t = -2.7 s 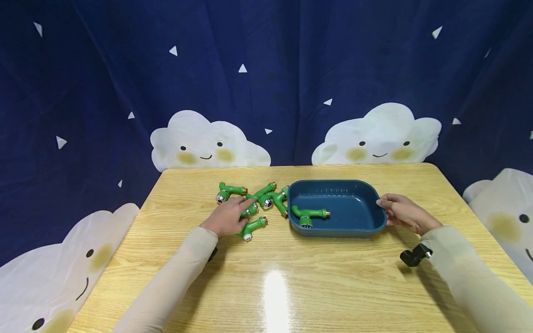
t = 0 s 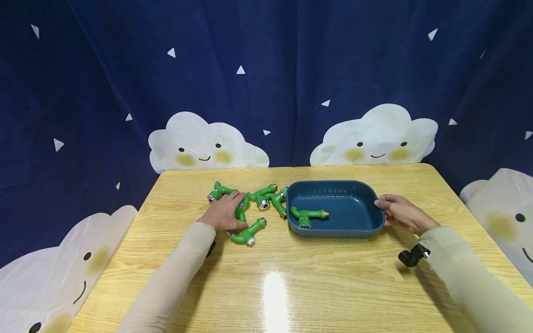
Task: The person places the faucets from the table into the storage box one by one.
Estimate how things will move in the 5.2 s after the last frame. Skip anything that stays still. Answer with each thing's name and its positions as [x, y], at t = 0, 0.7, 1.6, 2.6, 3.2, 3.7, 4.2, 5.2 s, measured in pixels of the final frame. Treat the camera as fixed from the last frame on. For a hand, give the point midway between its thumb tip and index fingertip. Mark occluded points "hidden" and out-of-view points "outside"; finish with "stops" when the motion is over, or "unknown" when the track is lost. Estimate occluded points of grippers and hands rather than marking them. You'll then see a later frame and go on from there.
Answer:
green plastic faucet: [242, 208] [240, 207] [246, 201] [262, 198] [275, 193] [284, 193] [294, 191] [307, 195]
left hand: [250, 209] [249, 206] [256, 201] [272, 197] [285, 192] [294, 192] [304, 190] [317, 194]

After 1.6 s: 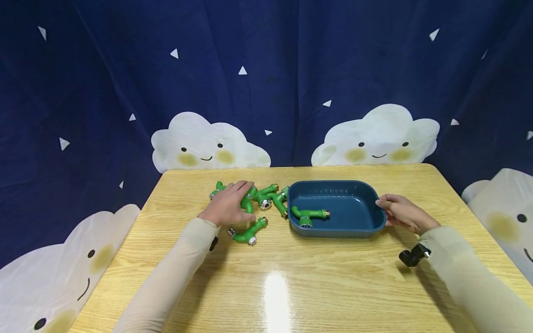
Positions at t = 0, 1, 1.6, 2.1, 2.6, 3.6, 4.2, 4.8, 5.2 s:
green plastic faucet: [247, 201] [263, 197] [276, 192] [285, 192] [295, 190] [308, 195] [315, 197] [318, 199] [321, 200]
left hand: [257, 200] [273, 197] [286, 192] [295, 191] [305, 189] [318, 193] [325, 196] [326, 199] [329, 199]

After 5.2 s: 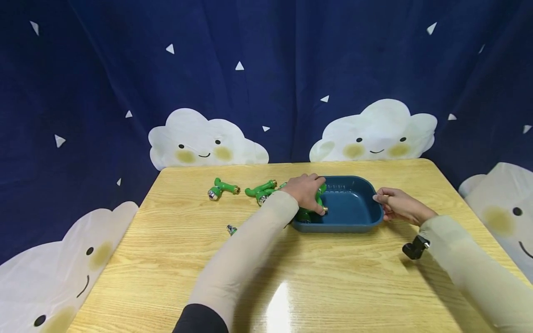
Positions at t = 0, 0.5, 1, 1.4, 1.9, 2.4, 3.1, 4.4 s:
left hand: [327, 195] [327, 195] [328, 195] [328, 197] [328, 198] [329, 201] [329, 203] [312, 182]

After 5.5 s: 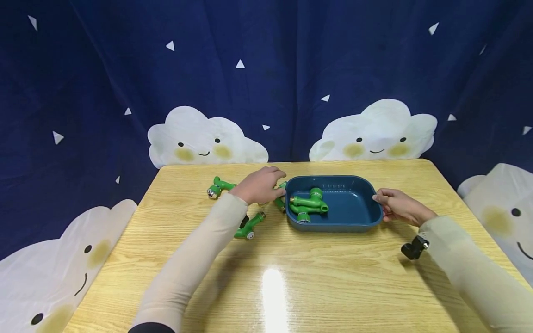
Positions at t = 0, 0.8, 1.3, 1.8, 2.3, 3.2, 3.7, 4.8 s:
left hand: [288, 184] [272, 204] [265, 218] [261, 224] [261, 225] [252, 216] [248, 221] [253, 222]

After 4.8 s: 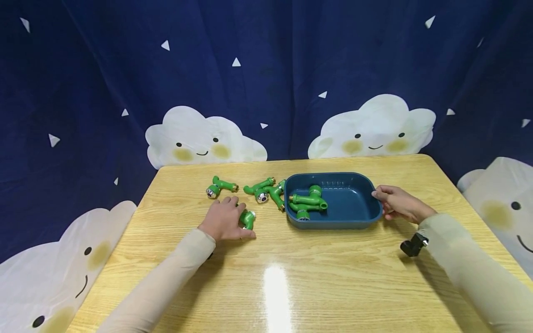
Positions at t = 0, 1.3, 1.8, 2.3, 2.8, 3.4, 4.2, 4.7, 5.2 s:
green plastic faucet with chrome spout: [247, 219] [245, 219] [244, 218] [244, 217] [244, 217] [243, 215] [245, 206] [253, 200] [261, 197]
left hand: [252, 221] [253, 222] [253, 221] [252, 221] [252, 221] [252, 217] [255, 208] [262, 202] [270, 198]

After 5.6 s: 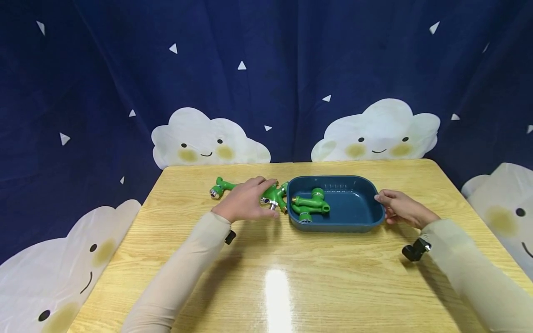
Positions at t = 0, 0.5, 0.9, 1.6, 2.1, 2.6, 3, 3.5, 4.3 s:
green plastic faucet with chrome spout: [271, 195] [282, 197] [289, 197] [303, 192] [312, 190] [321, 190] [329, 190] [335, 192] [342, 198]
left hand: [281, 197] [291, 199] [299, 199] [312, 195] [321, 192] [332, 191] [337, 191] [344, 193] [350, 200]

